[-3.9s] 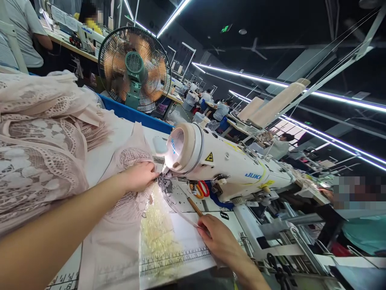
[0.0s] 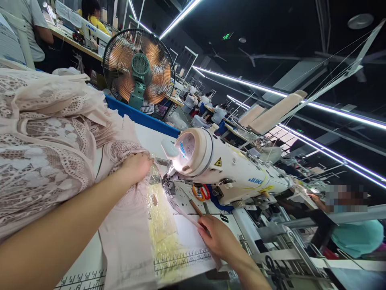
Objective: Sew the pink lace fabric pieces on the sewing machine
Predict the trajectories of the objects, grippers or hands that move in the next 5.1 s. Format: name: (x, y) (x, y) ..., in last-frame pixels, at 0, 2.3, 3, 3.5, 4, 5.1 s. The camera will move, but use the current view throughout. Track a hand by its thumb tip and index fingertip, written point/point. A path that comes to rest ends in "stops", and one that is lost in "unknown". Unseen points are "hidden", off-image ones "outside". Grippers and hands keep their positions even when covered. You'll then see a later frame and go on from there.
pink lace bra panel: (128, 201) (121, 199) (143, 210) (141, 212) (147, 219) (140, 220)
pale pink elastic band: (190, 217) hidden (197, 231) stops
left hand: (145, 166)/(151, 163) (140, 174)/(145, 166) (158, 181)/(152, 179) (153, 187)/(157, 190) (163, 198)/(163, 192) (158, 202)/(161, 195)
right hand: (201, 228)/(198, 229) (147, 285)/(145, 286) (153, 227)/(149, 236) (155, 241)/(152, 248) (161, 240)/(157, 234) (163, 232)/(159, 235)

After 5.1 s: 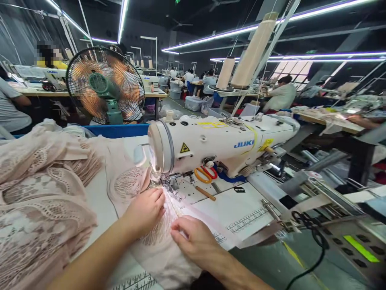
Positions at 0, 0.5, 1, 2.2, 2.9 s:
pink lace bra panel: (151, 230) (154, 228) (155, 226) (156, 220) (152, 210)
left hand: (163, 206)/(165, 198) (163, 207)/(166, 198) (167, 207)/(167, 196) (164, 199)/(166, 199) (161, 211)/(160, 190)
right hand: (174, 232)/(172, 236) (175, 235)/(173, 238) (175, 225)/(174, 233) (177, 217)/(171, 213) (174, 217)/(169, 203)

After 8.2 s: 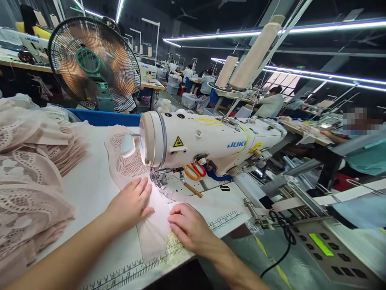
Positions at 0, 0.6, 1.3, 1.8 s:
pink lace bra panel: (140, 187) (137, 178) (133, 170) (131, 164)
left hand: (151, 205)/(151, 187) (147, 211)/(156, 200) (148, 214)/(156, 207) (141, 200)/(153, 195)
right hand: (172, 224)/(167, 225) (169, 222)/(166, 222) (164, 216)/(161, 210) (159, 209)/(156, 197)

